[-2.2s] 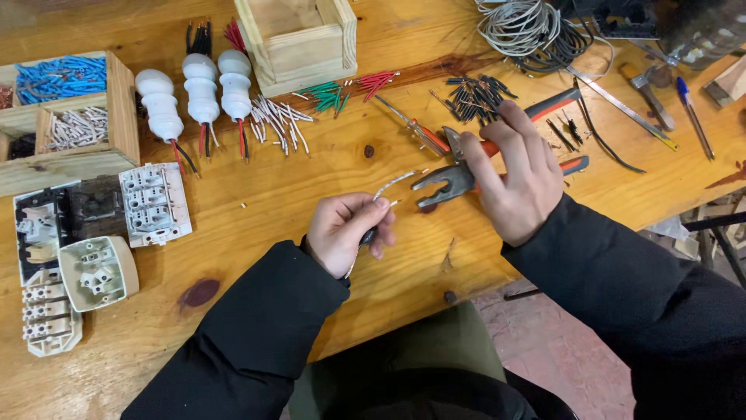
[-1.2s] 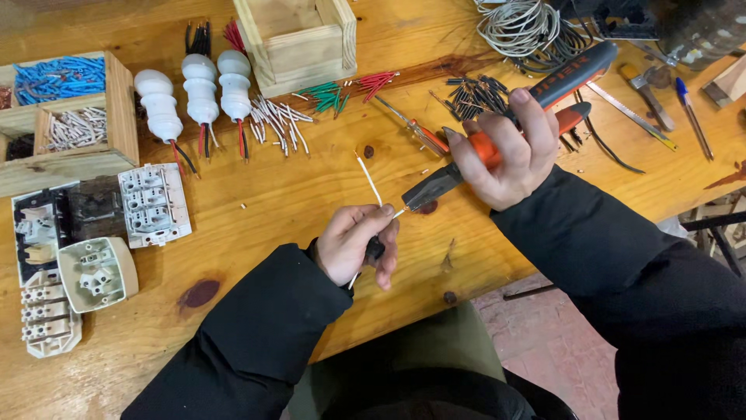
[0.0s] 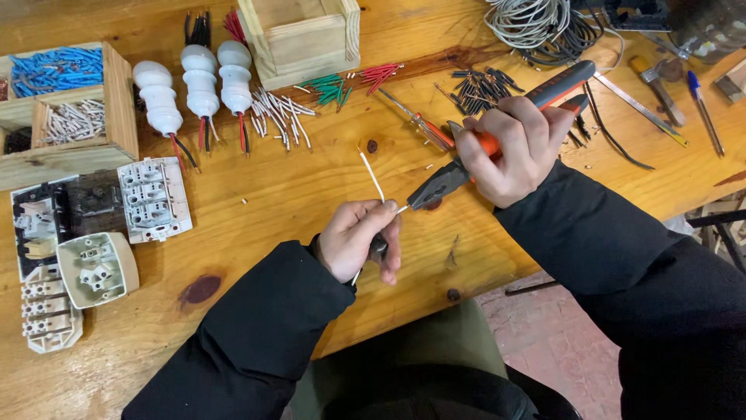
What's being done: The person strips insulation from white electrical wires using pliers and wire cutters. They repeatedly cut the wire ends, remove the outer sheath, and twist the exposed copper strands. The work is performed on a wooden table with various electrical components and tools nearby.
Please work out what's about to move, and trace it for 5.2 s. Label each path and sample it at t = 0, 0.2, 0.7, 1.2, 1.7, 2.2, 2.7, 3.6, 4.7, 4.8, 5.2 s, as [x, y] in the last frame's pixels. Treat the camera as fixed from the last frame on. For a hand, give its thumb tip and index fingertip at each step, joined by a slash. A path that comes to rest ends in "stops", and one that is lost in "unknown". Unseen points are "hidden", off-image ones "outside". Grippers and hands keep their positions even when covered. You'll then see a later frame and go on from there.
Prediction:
orange and grey combination pliers: [495, 145] [492, 149] [490, 156] [486, 170] [488, 141] [487, 147] [487, 144] [486, 159] [494, 143] stops
white wires with black connector: [381, 226] [381, 222] [373, 205] [374, 204] [373, 217] [373, 217] [374, 221] [367, 207] [375, 217] [375, 224] [380, 230]
left hand: [396, 204]/[395, 237] [397, 201]/[401, 228] [391, 200]/[397, 200] [392, 201]/[398, 202] [387, 196]/[397, 217] [389, 203]/[397, 227] [391, 206]/[398, 232] [390, 206]/[393, 196] [388, 198]/[397, 225] [392, 205]/[402, 231] [395, 213]/[405, 243]
right hand: [467, 119]/[461, 134] [465, 124]/[459, 137] [473, 146]/[456, 135] [478, 176]/[458, 161] [479, 119]/[459, 117] [462, 119]/[451, 123] [458, 114]/[456, 129] [463, 141]/[458, 147] [460, 119]/[458, 112] [461, 116]/[454, 119] [456, 119]/[451, 129]

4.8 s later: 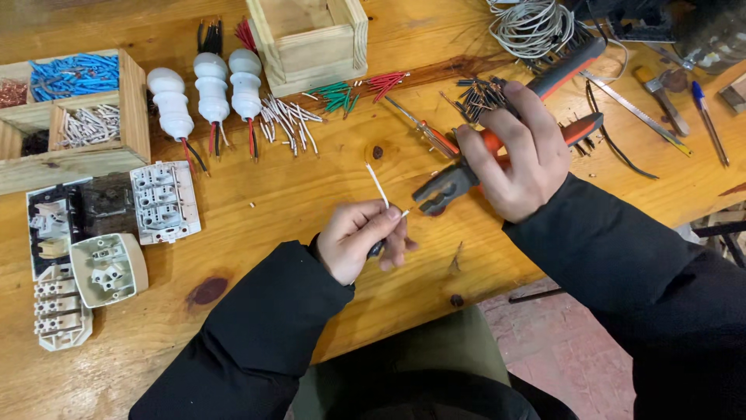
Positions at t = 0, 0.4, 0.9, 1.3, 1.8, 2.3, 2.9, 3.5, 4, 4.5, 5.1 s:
orange and grey combination pliers: [499, 147] [499, 148] [498, 156] [492, 158] [492, 187] [489, 153] [488, 145] [496, 162] [518, 151] [563, 146] [562, 147]
white wires with black connector: [381, 229] [386, 235] [385, 231] [383, 210] [385, 217] [376, 211] [378, 217] [380, 208] [388, 195] [388, 215] [377, 209]
left hand: [398, 210]/[407, 237] [401, 218]/[410, 248] [402, 219]/[413, 239] [400, 217]/[406, 215] [408, 222]/[410, 215] [388, 195]/[399, 213] [393, 202]/[403, 225] [401, 209]/[405, 209] [395, 199]/[400, 199] [391, 196]/[399, 198] [369, 185]/[378, 183]
right hand: [466, 125]/[459, 128] [461, 128]/[456, 137] [460, 138]/[460, 144] [457, 138]/[459, 146] [479, 195]/[474, 188] [469, 154]/[455, 139] [469, 125]/[454, 129] [463, 141]/[463, 147] [495, 151]/[508, 122] [535, 158]/[564, 121] [537, 152]/[557, 124]

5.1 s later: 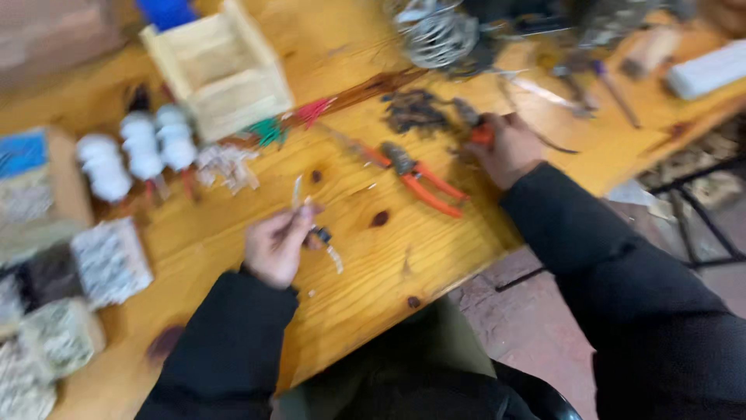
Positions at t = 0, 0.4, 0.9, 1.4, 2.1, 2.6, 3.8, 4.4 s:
white wires with black connector: [317, 230] [311, 218] [295, 211] [321, 212] [319, 213] [329, 206] stops
left hand: [305, 209]/[315, 205] [300, 198]/[314, 196] [281, 188]/[293, 186] [313, 200]/[317, 204] [315, 201]/[320, 198] [331, 205]/[331, 196] [327, 208]/[330, 203] [328, 205]/[336, 197]
right hand: [469, 148]/[482, 120] [445, 148]/[450, 133] [312, 280]/[322, 284] [340, 209]/[336, 203] [330, 219]/[330, 231] [335, 209]/[333, 217] [333, 212]/[339, 208] [333, 228]/[336, 212]

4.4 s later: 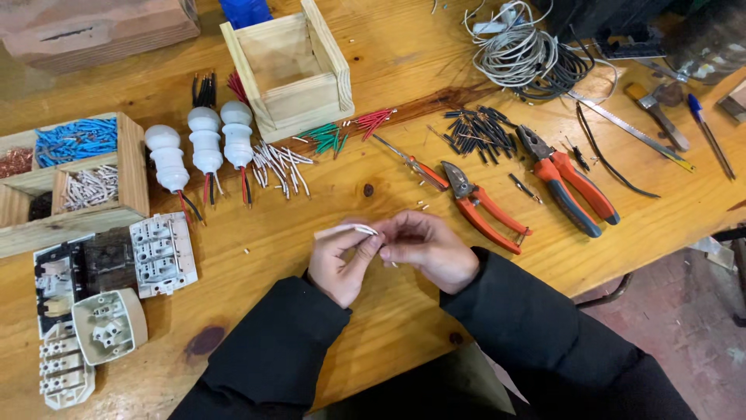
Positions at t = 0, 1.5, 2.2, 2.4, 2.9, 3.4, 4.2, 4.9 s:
orange and grey combination pliers: [559, 173] [595, 176] [536, 236] [531, 233] [560, 243] [549, 245] [562, 248] [555, 246]
white wires with black connector: [375, 236] [489, 221] [484, 269] [484, 279] [482, 254] [489, 272] [500, 304] [495, 294]
left hand: [379, 233]/[387, 224] [482, 219]/[495, 229] [490, 221]/[494, 224] [490, 221]/[499, 221] [489, 244]/[502, 230] [510, 248]/[527, 247] [523, 268]/[532, 277] [517, 264]/[519, 260]
right hand: [378, 254]/[383, 236] [593, 201]/[580, 182] [546, 259]/[529, 204] [540, 255]/[523, 204] [575, 227]/[564, 204] [539, 238]/[551, 219] [552, 222]/[555, 212] [544, 224]/[556, 212]

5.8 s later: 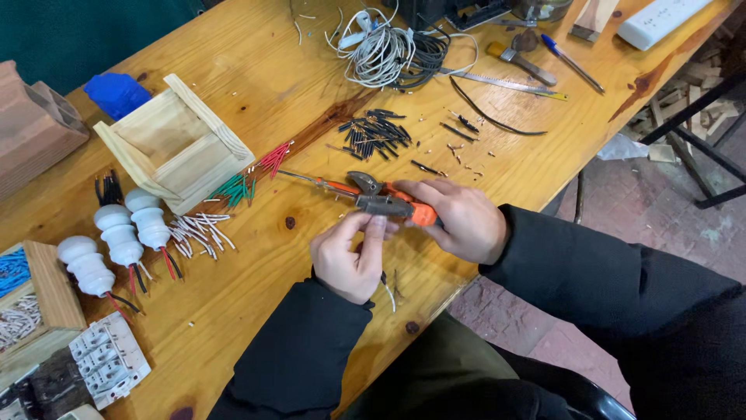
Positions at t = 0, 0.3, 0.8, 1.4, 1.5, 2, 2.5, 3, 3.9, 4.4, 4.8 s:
orange and grey combination pliers: [420, 213] [425, 210] [435, 212] [460, 170] [456, 150] [449, 159] [412, 188] [413, 185] [431, 194] [425, 193] [425, 196]
white wires with black connector: [382, 274] [385, 275] [380, 270] [377, 209] [374, 234] [381, 238] [380, 215] [389, 218] [376, 227] [379, 236] [378, 234]
left hand: [377, 215]/[388, 224] [398, 230]/[410, 232] [399, 237]/[412, 244] [373, 211]/[379, 204] [370, 210]/[379, 204] [361, 203]/[370, 198] [355, 206]/[362, 198] [384, 215]/[377, 196] [374, 210]/[375, 204] [384, 223]/[381, 212] [391, 229]/[389, 219]
right hand: [402, 221]/[397, 184] [415, 215]/[402, 172] [418, 192]/[421, 178] [428, 181]/[438, 161] [431, 170]/[437, 182] [430, 175]/[425, 176] [382, 213]/[390, 206] [384, 203]/[394, 200] [405, 195]/[405, 172] [409, 179]/[402, 156] [400, 178]/[399, 158]

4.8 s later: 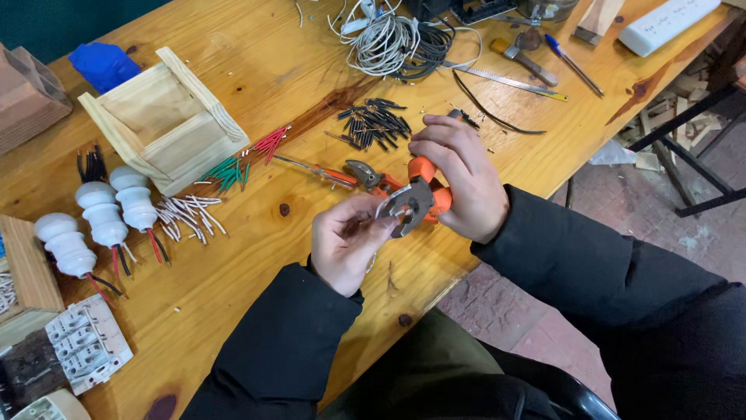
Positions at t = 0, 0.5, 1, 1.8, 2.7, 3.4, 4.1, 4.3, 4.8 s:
orange and grey combination pliers: [430, 187] [433, 193] [433, 196] [435, 199] [435, 203] [457, 145] [498, 137] [471, 141] [450, 139]
white wires with black connector: [379, 224] [389, 226] [390, 227] [404, 233] [393, 228] [354, 197] [361, 220] [350, 222] [315, 255]
left hand: [393, 219]/[391, 208] [398, 228]/[398, 220] [397, 228]/[400, 225] [411, 230]/[416, 227] [392, 219]/[401, 216] [365, 197]/[367, 198] [358, 194]/[369, 196] [342, 194]/[351, 190] [306, 227]/[304, 222]
right hand: [405, 167]/[407, 145] [411, 170]/[415, 160] [407, 169]/[415, 159] [406, 186]/[415, 169] [413, 195]/[420, 187] [432, 180]/[427, 172] [486, 156]/[478, 145] [458, 160]/[472, 118] [436, 153]/[451, 120]

